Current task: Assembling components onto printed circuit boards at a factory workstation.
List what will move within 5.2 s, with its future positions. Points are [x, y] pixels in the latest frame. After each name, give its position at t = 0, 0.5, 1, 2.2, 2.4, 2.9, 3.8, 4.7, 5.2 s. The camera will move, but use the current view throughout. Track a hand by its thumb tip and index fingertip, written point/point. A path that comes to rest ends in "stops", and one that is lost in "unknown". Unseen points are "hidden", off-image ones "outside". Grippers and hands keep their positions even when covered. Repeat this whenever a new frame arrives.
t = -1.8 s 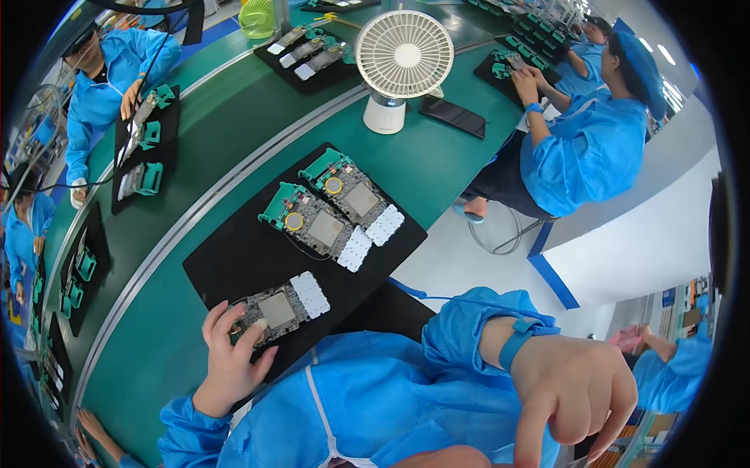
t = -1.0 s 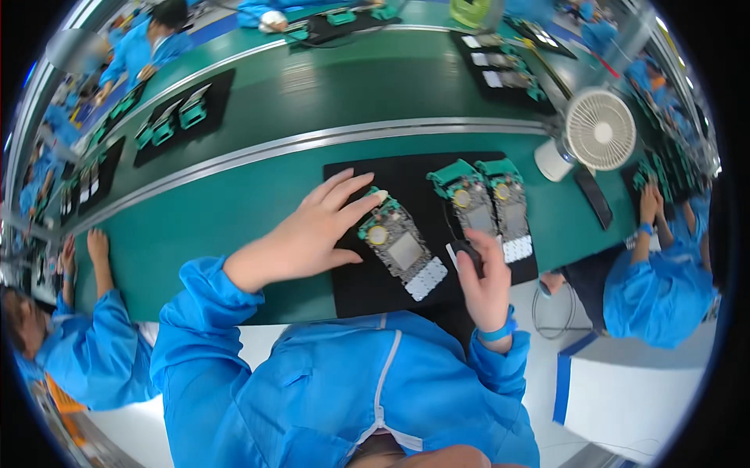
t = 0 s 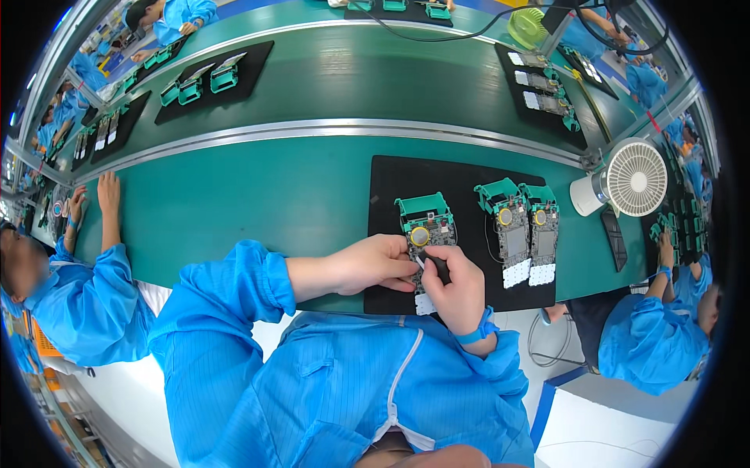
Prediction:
circuit board with green bracket and white keypad: [429, 249] [432, 248] [431, 247] [431, 251] [430, 255] [439, 239] [430, 269] [427, 260] [422, 261]
small black tool with metal tip: [432, 267] [431, 271] [436, 272] [425, 291] [465, 282] [486, 246] [459, 256] [455, 255] [449, 250]
left hand: [419, 268]/[426, 265] [419, 269]/[422, 272] [419, 268]/[420, 270] [423, 271]/[419, 265] [425, 268]/[417, 266] [422, 265]/[429, 251] [407, 277]/[433, 256] [417, 253]/[426, 243] [415, 254]/[425, 246]
right hand: [427, 265]/[430, 250] [426, 270]/[432, 256] [433, 271]/[438, 254] [425, 313]/[420, 300] [464, 285]/[467, 273] [472, 267]/[474, 256] [458, 279]/[454, 265] [443, 267]/[444, 253] [435, 264]/[436, 249]

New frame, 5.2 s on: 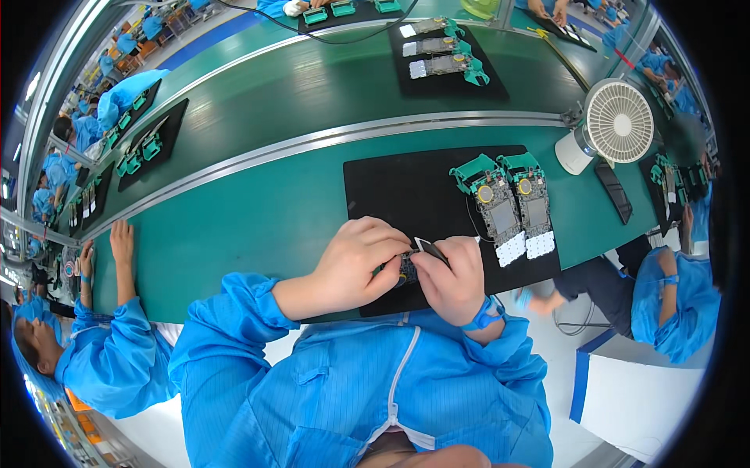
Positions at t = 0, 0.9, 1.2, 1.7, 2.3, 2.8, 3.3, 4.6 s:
circuit board with green bracket and white keypad: [405, 268] [424, 260] [426, 258] [428, 261] [428, 257] [401, 265] [418, 231] [369, 203]
small black tool with metal tip: [431, 250] [425, 269] [420, 270] [420, 274] [422, 269] [482, 257] [573, 214] [555, 217]
left hand: [396, 262]/[405, 252] [397, 263]/[412, 254] [402, 265]/[410, 256] [399, 266]/[413, 257] [402, 262]/[414, 253] [382, 258]/[395, 252] [445, 212]/[447, 198] [475, 253]/[458, 246]
right hand: [421, 266]/[416, 254] [416, 273]/[419, 259] [417, 276]/[416, 259] [417, 276]/[415, 269] [420, 269]/[421, 276] [485, 267]/[482, 252] [569, 222]/[566, 216] [548, 225]/[548, 221]

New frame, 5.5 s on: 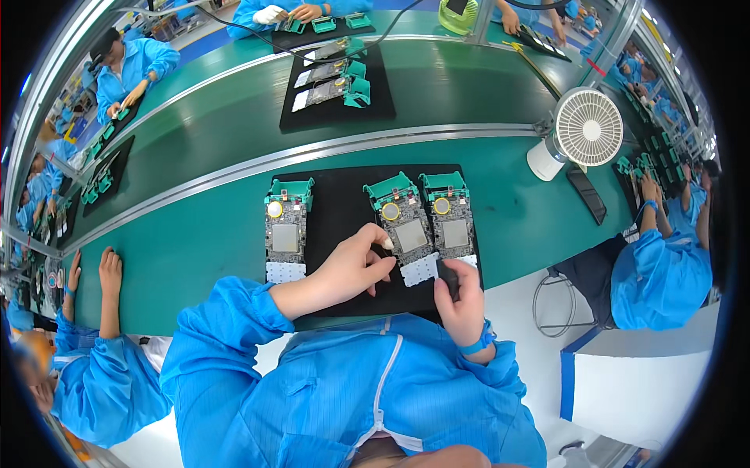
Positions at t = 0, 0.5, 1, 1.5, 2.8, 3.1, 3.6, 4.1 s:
circuit board with green bracket and white keypad: [404, 229] [393, 240] [390, 239] [393, 237] [418, 242] [394, 261] stops
small black tool with metal tip: [446, 275] [441, 278] [423, 272] [423, 272] [435, 296] [418, 311] [430, 243] [399, 237]
left hand: [392, 264]/[385, 247] [386, 285]/[377, 267] [388, 285]/[390, 267] [389, 285]/[399, 270] [413, 258]/[420, 225] [364, 239]/[395, 192] [368, 239]/[396, 215] [367, 242]/[391, 218]
right hand: [437, 282]/[447, 262] [433, 285]/[441, 264] [417, 278]/[423, 259] [417, 277]/[420, 261] [418, 294]/[434, 284] [403, 317]/[414, 306] [422, 262]/[426, 250] [392, 237]/[401, 229]

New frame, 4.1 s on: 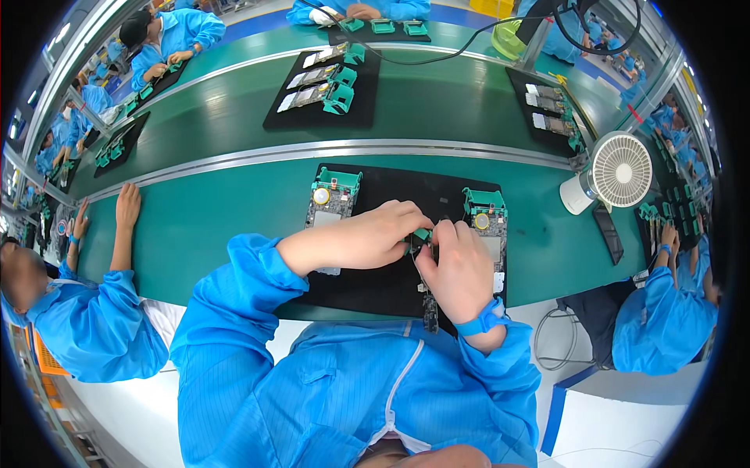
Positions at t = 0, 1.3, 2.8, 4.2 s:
small black tool with metal tip: [434, 250] [434, 255] [447, 253] [449, 439]
left hand: [400, 250]/[428, 230] [404, 248]/[435, 224] [413, 251]/[427, 234] [391, 291]/[381, 271]
right hand: [427, 249]/[437, 243] [416, 284]/[431, 274] [436, 254]/[442, 254] [583, 399]/[585, 392]

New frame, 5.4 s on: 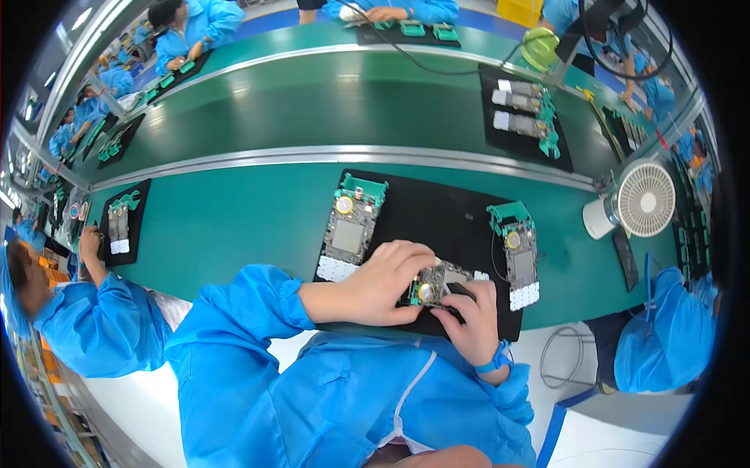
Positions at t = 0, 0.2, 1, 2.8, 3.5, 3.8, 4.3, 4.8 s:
left hand: [413, 306]/[436, 261] [412, 308]/[435, 264] [410, 315]/[406, 315] [419, 312]/[419, 301] [415, 311]/[416, 302] [424, 314]/[420, 308] stops

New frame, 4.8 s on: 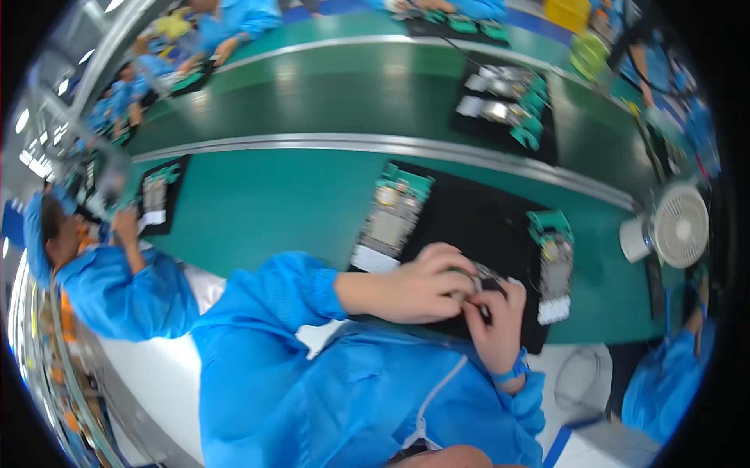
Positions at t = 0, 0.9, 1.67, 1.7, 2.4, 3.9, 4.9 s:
circuit board with green bracket and white keypad: [479, 283] [476, 287] [478, 288] [478, 288] [477, 288] [479, 293] [476, 267]
small black tool with metal tip: [486, 292] [469, 318] [470, 318] [470, 319] [485, 323] hidden [478, 288]
left hand: [453, 316]/[448, 309] [445, 316]/[440, 308] [448, 317]/[441, 310] [448, 317]/[441, 310] [448, 321]/[447, 308] [447, 301]/[498, 264] [465, 289]/[473, 286]
right hand: [467, 308]/[476, 302] [464, 322]/[471, 309] [468, 320]/[473, 308] [467, 321]/[472, 308] [477, 324]/[486, 312] [524, 291]/[524, 275] [473, 288]/[480, 275]

